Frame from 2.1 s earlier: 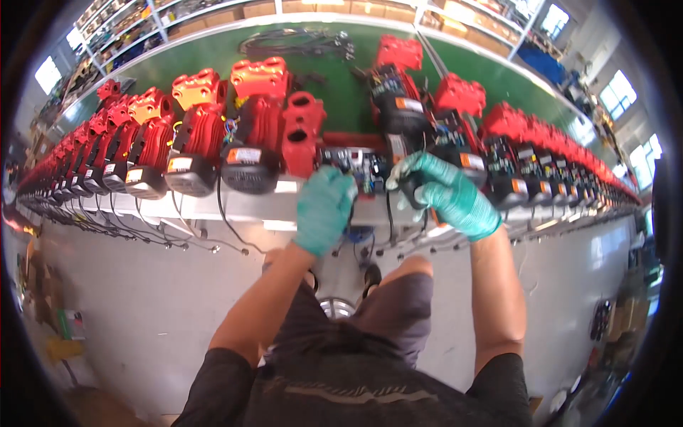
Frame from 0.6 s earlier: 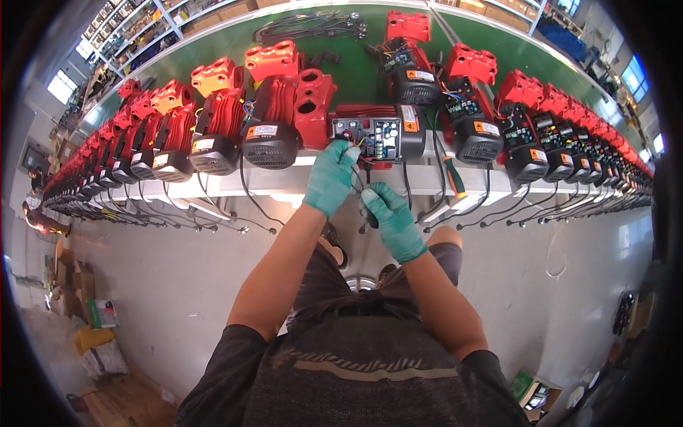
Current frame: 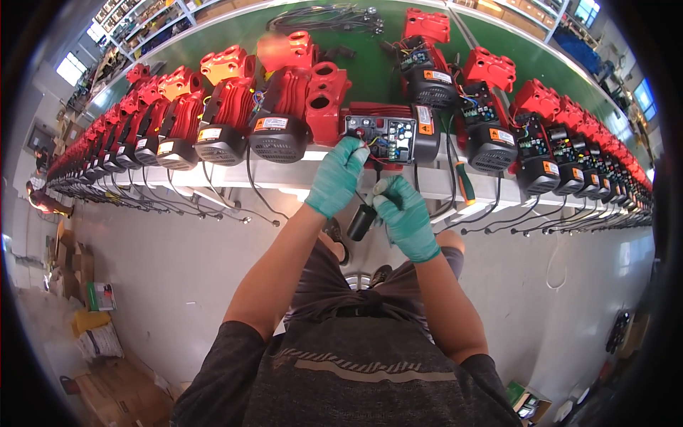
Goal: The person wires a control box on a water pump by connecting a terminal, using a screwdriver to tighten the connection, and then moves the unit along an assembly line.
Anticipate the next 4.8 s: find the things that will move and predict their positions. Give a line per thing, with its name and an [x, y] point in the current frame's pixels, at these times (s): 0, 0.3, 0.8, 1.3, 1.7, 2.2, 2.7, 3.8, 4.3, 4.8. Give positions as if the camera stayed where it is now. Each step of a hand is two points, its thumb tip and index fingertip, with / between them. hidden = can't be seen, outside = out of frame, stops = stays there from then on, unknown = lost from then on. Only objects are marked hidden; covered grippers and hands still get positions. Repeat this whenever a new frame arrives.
black cylindrical capacitor with wire leads: [362, 222] [353, 211] [348, 215] [353, 210] [350, 206] [355, 206] [354, 194] [350, 186] stops
right hand: [378, 198]/[377, 191] [376, 193]/[371, 191] [373, 178]/[370, 176] [372, 180]/[374, 175] [383, 183]/[391, 170] [401, 176]/[408, 165] [379, 176]/[379, 173] [375, 156]/[380, 152] [379, 155]/[376, 163] [377, 160]/[377, 150]

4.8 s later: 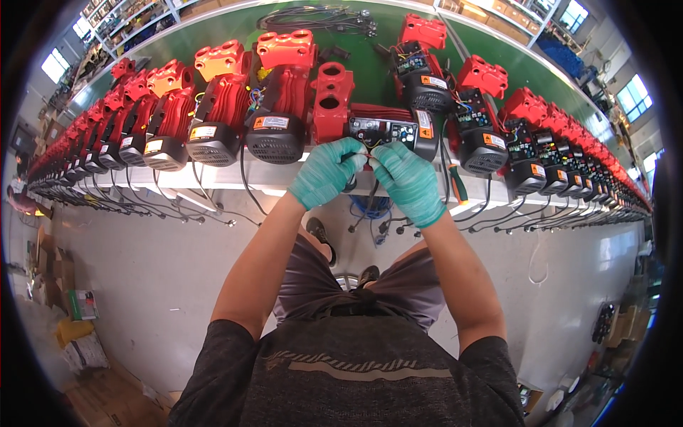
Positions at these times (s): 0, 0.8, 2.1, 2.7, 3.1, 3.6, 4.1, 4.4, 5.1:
right hand: [378, 162]/[378, 152] [386, 164]/[384, 150] [381, 160]/[376, 166] [382, 161]/[385, 155] [384, 157]/[380, 160] [391, 164]/[390, 156] [387, 163]/[384, 164] [385, 158]/[380, 161] [396, 158]/[394, 163]

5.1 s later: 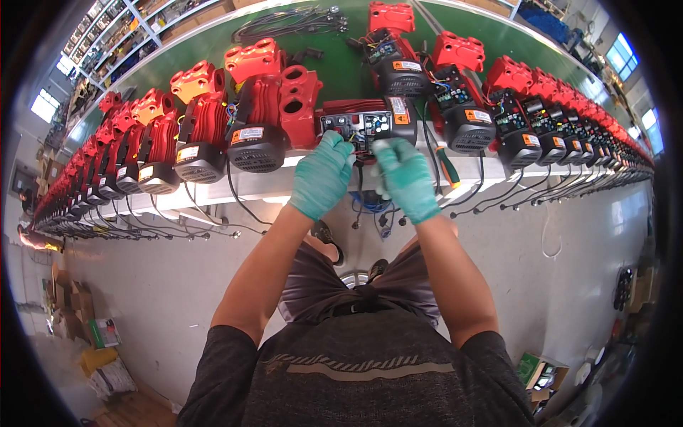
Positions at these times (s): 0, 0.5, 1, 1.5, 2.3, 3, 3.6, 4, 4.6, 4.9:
screwdriver with green and orange handle: [445, 163] [446, 160] [506, 215] [450, 203] [415, 206] [414, 200] [416, 206] [416, 202] [417, 204] [410, 205]
left hand: [353, 158]/[351, 148] [354, 150]/[351, 146] [358, 150]/[355, 143] [361, 151]/[359, 147] [362, 153]/[360, 147] [358, 149]/[357, 144] stops
right hand: [378, 150]/[377, 154] [447, 166]/[457, 162] [518, 224]/[537, 215] [459, 219]/[491, 208] [412, 222]/[439, 212] [402, 226]/[426, 195] [420, 226]/[434, 200] [415, 228]/[440, 200] [417, 230]/[435, 206] [402, 235]/[426, 208]

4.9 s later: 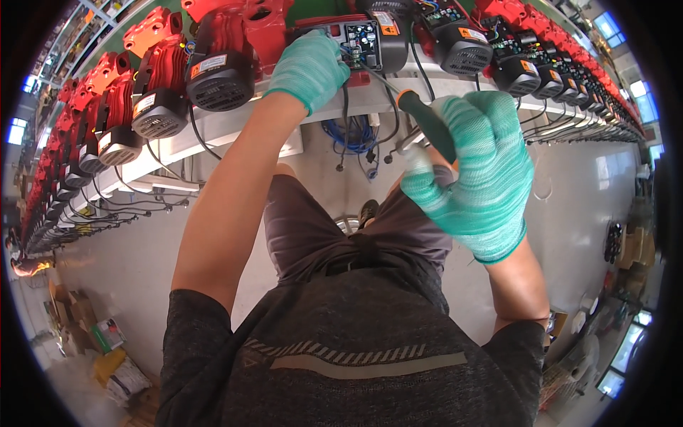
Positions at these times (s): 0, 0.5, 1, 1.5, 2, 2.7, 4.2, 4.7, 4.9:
left hand: [340, 65]/[330, 62] [340, 62]/[333, 61] [342, 65]/[332, 61] [340, 66]/[336, 62] [345, 66]/[340, 60] [346, 73]/[342, 64] [347, 76]/[347, 65] [352, 71]/[350, 63] [352, 72]/[351, 64]
right hand: [410, 148]/[440, 108] [420, 139]/[439, 100] [425, 148]/[434, 104] [418, 136]/[442, 97] [417, 144]/[424, 101] [429, 162]/[411, 133] [433, 154]/[423, 126] [439, 157]/[419, 128] [451, 162]/[423, 132]

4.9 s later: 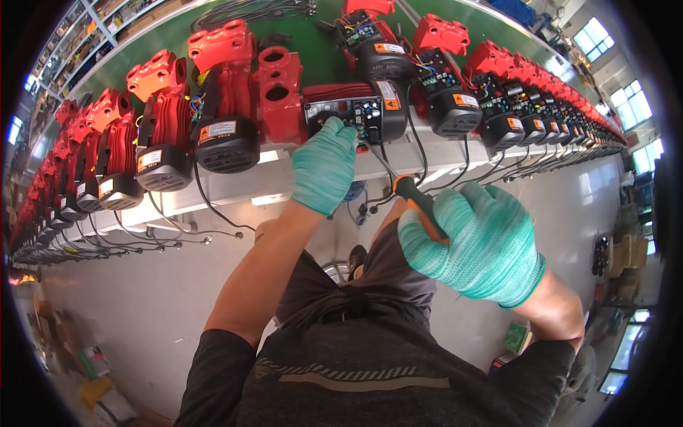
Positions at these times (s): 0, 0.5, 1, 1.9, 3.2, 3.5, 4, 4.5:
screwdriver with green and orange handle: [411, 193] [405, 193] [406, 197] [412, 199] [421, 185] [419, 177] [409, 174] [402, 171]
right hand: [444, 240]/[423, 220] [425, 245]/[424, 213] [421, 241]/[412, 218] [437, 225]/[424, 199] [431, 199]/[418, 179] [436, 197]/[416, 171] [434, 209]/[426, 188] [428, 204]/[417, 177]

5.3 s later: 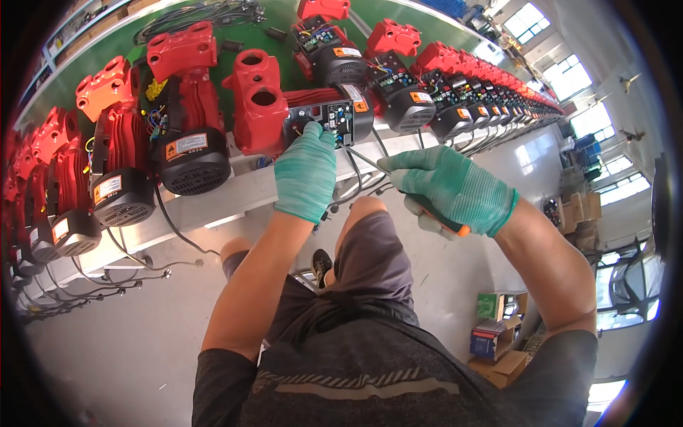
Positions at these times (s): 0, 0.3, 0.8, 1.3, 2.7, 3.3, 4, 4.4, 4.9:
black cylindrical capacitor with wire leads: hidden hidden hidden hidden [294, 173] [289, 159] hidden hidden [312, 191]
screwdriver with green and orange handle: [413, 193] [434, 194] [402, 163] [376, 141] [392, 149] stops
left hand: [326, 147]/[325, 142] [322, 146]/[319, 140] [310, 145]/[307, 137] [305, 146]/[301, 140] [289, 159]/[285, 151] [297, 184]/[292, 173] [332, 207]/[331, 196] [317, 195]/[312, 178] [299, 150]/[304, 138]
right hand: [402, 181]/[386, 172] [438, 201]/[423, 184] [404, 169]/[400, 150] [380, 145]/[378, 130] [328, 181]/[323, 167] [317, 182]/[313, 157] [330, 158]/[325, 141] [318, 151]/[318, 143] [336, 158]/[333, 148]

